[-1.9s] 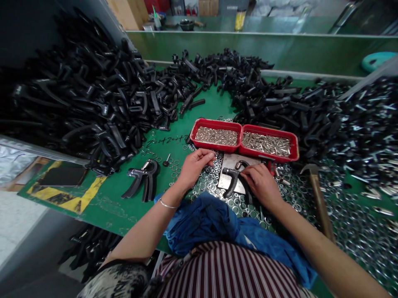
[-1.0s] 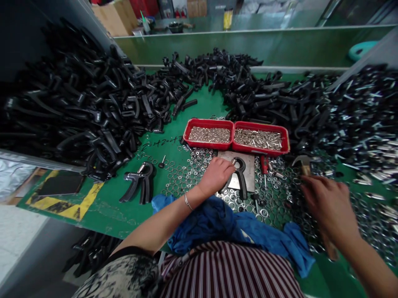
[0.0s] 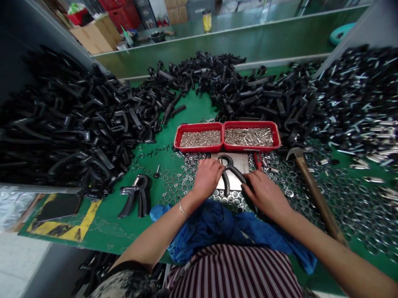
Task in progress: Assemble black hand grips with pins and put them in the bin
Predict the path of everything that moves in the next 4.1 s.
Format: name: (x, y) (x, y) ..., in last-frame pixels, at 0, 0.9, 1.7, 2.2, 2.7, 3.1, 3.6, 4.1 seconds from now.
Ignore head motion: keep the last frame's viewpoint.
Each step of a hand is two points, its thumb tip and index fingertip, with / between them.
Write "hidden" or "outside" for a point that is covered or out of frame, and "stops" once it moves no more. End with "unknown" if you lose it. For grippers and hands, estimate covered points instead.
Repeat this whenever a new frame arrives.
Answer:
wooden-handled hammer: (313, 190) (338, 177) (253, 179) (272, 192) (270, 188) (270, 186) (269, 185) (259, 167)
left hand: (224, 168)/(222, 168) (201, 138)/(200, 139) (195, 138)/(194, 137) (211, 148)/(212, 147) (225, 155)/(226, 156) (226, 156)/(227, 156) (229, 159)/(227, 156) (231, 178)/(228, 171)
right hand: (243, 186)/(242, 180) (320, 171)/(315, 166) (254, 184)/(260, 190) (268, 190)/(263, 196) (268, 186)/(262, 192) (267, 184)/(261, 191) (267, 183)/(265, 192) (252, 165)/(255, 170)

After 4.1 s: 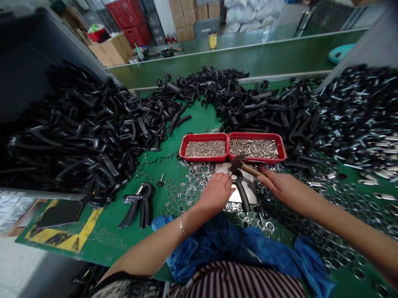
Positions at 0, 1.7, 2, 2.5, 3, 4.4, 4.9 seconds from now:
wooden-handled hammer: (267, 180) (299, 216) stops
black grip handle: hidden hidden hidden (125, 137) (178, 170) (182, 175) (179, 178)
left hand: (237, 189)/(233, 182) (147, 158)/(154, 156) (159, 146)/(161, 150) (139, 137)/(134, 137) (176, 172)/(181, 171) (188, 174)/(190, 171) (182, 175)/(185, 174)
right hand: (259, 178)/(262, 183) (256, 249)/(241, 244) (255, 247)/(241, 246) unknown

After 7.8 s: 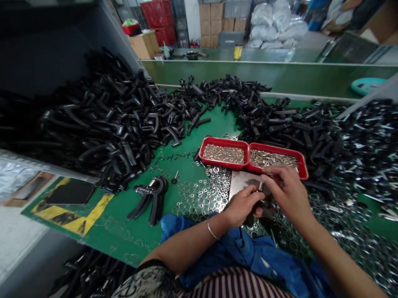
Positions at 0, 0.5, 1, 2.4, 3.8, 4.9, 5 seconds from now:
black grip handle: (254, 207) (250, 201) (247, 195) (249, 195) (249, 190) (252, 196) (251, 194)
adjusting screw with black knob: (261, 187) (244, 175) hidden hidden hidden hidden hidden
small metal spring: hidden hidden (238, 172) (240, 174) (252, 181) (252, 188) (248, 183)
left hand: (267, 193)/(266, 192) (250, 182)/(253, 184) (246, 175)/(253, 176) (253, 178)/(255, 183) (259, 185)/(257, 187) (260, 189)/(259, 189) (255, 185)/(257, 185)
right hand: (260, 178)/(260, 174) (212, 173)/(208, 176) (241, 173)/(241, 161) (390, 200)/(387, 197) (259, 195)/(262, 207) (263, 198)/(257, 216) (257, 203)/(260, 206)

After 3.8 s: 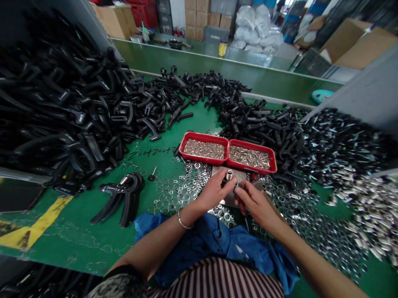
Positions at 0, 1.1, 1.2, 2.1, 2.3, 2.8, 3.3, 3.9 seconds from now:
wooden-handled hammer: (274, 209) (274, 209) (274, 209) (284, 215) (282, 216) (279, 215) (282, 220) (272, 214)
black grip handle: (226, 184) (229, 189) (228, 188) (229, 190) stops
small metal spring: (229, 175) (230, 182) (226, 177) (238, 185) stops
left hand: (235, 179)/(234, 181) (235, 182)/(235, 182) (232, 179)/(234, 179) (248, 169)/(247, 169) (239, 154)/(240, 157) (241, 150)/(242, 149) (240, 170)/(239, 169) (238, 181)/(234, 181)
right hand: (235, 188)/(237, 199) (238, 191)/(233, 208) (233, 196)/(236, 198) (287, 217)/(280, 213) (282, 219)/(279, 213) (271, 211)/(271, 211) (275, 215)/(272, 210) (269, 213)/(265, 204)

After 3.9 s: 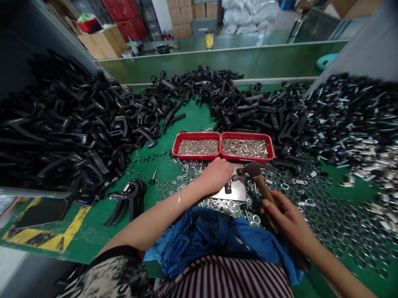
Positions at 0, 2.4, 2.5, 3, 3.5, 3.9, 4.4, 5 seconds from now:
wooden-handled hammer: (271, 204) (281, 202) stops
black grip handle: (226, 185) (238, 216) (246, 211) (240, 206) (242, 204) (241, 207) (242, 212) (240, 206)
black hooked grip handle: hidden (178, 176) (204, 193) (221, 187) stops
small metal spring: (235, 178) (240, 187) (249, 177) (239, 178) (242, 176) (239, 177) (240, 178) (240, 183)
left hand: (232, 173)/(229, 174) (190, 162)/(193, 163) (207, 171)/(210, 173) (227, 175)/(233, 181) (225, 172)/(231, 177) (227, 175)/(232, 182) (231, 176)/(234, 183) (228, 186)/(227, 179)
right hand: (265, 202)/(263, 193) (246, 190)/(240, 198) (244, 187)/(243, 194) (238, 181)/(241, 187) (240, 177)/(244, 183) (237, 181)/(242, 187) (236, 182)/(242, 190) (236, 187)/(236, 191)

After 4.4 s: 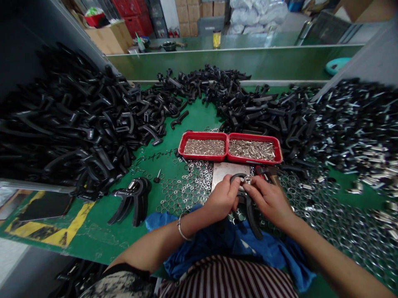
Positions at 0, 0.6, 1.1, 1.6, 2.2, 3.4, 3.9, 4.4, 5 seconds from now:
wooden-handled hammer: (283, 195) (283, 195) (283, 195) (283, 195) (283, 195) (283, 195) (283, 195) (283, 195) (299, 207)
black grip handle: (251, 214) (248, 208) (256, 227) (231, 191) stops
black hooked grip handle: (232, 189) (231, 188) (249, 211) (226, 177) (226, 177) (226, 177) (226, 177) (226, 177) (231, 174)
left hand: (240, 178)/(241, 185) (237, 187)/(234, 180) (260, 228)/(252, 193) (243, 166)/(235, 163) (238, 144)/(237, 146) (214, 161)/(218, 157) (237, 193)/(233, 187) (250, 210)/(251, 201) (235, 176)/(233, 178)
right hand: (245, 184)/(251, 192) (246, 189)/(245, 193) (250, 206)/(243, 202) (254, 154)/(253, 155) (249, 145)/(250, 147) (245, 169)/(246, 172) (240, 188)/(242, 191) (258, 206)/(259, 216) (283, 196)/(286, 192)

